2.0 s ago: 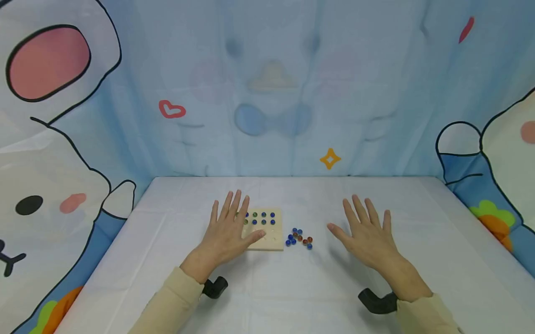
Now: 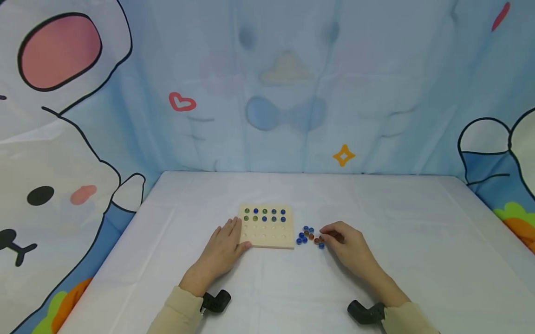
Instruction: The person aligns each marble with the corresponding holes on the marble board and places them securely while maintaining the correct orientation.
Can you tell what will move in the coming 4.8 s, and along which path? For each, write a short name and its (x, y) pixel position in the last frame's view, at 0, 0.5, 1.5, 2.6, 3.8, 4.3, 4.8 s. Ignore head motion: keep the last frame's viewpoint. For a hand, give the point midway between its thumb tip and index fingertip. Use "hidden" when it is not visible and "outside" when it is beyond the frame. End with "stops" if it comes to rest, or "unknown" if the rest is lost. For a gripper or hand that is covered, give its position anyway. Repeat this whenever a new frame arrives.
reddish-brown marble: (322, 238) (321, 238) (317, 230) (275, 221) (245, 226) stops
right hand: (335, 232) (333, 234) (329, 226) (289, 220) (259, 222) (258, 222) (263, 224)

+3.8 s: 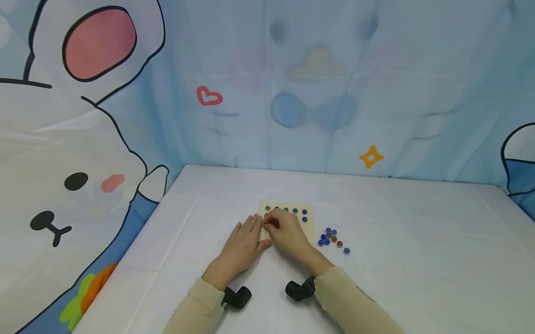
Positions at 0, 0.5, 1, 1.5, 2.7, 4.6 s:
right hand: (279, 221) (279, 221) (284, 223) (301, 223) (348, 231) (349, 235)

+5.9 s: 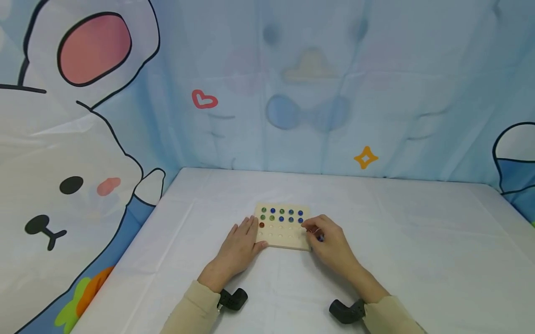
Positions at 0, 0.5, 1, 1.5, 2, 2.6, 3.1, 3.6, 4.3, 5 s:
reddish-brown marble: (307, 228) (284, 222) (271, 222) stops
right hand: (318, 228) (299, 225) (285, 223) (283, 223) (283, 224) (289, 224) (307, 227) (328, 233) (342, 238) (350, 246)

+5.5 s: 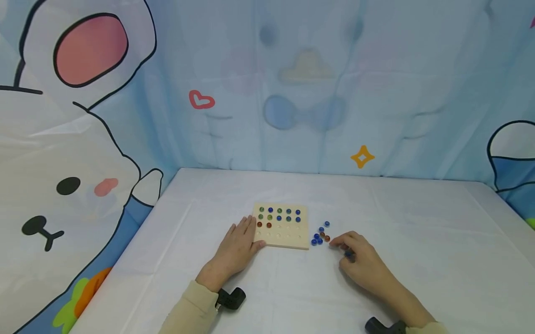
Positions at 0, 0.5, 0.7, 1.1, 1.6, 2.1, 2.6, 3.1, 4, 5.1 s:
blue marble: hidden hidden hidden hidden (336, 249) (335, 247) (328, 242) (310, 230) (282, 224) (279, 226)
right hand: (350, 249) (353, 252) (354, 253) (349, 251) (346, 247) (345, 246) (338, 242) (321, 230) (296, 224) (305, 226)

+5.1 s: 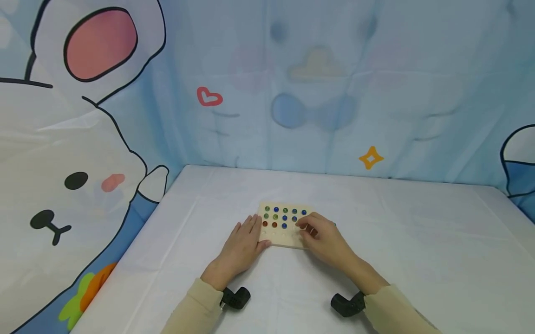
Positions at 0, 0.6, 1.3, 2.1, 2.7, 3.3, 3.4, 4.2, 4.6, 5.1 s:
reddish-brown marble: hidden hidden (331, 237) (331, 238) (331, 239) (331, 239) (331, 239) (335, 236) (335, 232) (321, 225)
right hand: (312, 227) (336, 229) (343, 237) (343, 238) (345, 239) (345, 239) (345, 239) (346, 235) (345, 231) (334, 224)

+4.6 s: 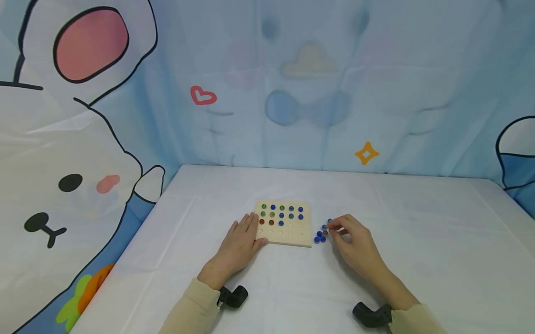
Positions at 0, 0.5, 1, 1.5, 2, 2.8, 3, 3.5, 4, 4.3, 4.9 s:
reddish-brown marble: (331, 228) (317, 222) (303, 219) (294, 224) stops
right hand: (342, 227) (330, 221) (317, 219) (308, 224) (303, 223) (312, 224) (322, 224) (337, 228) (337, 231) stops

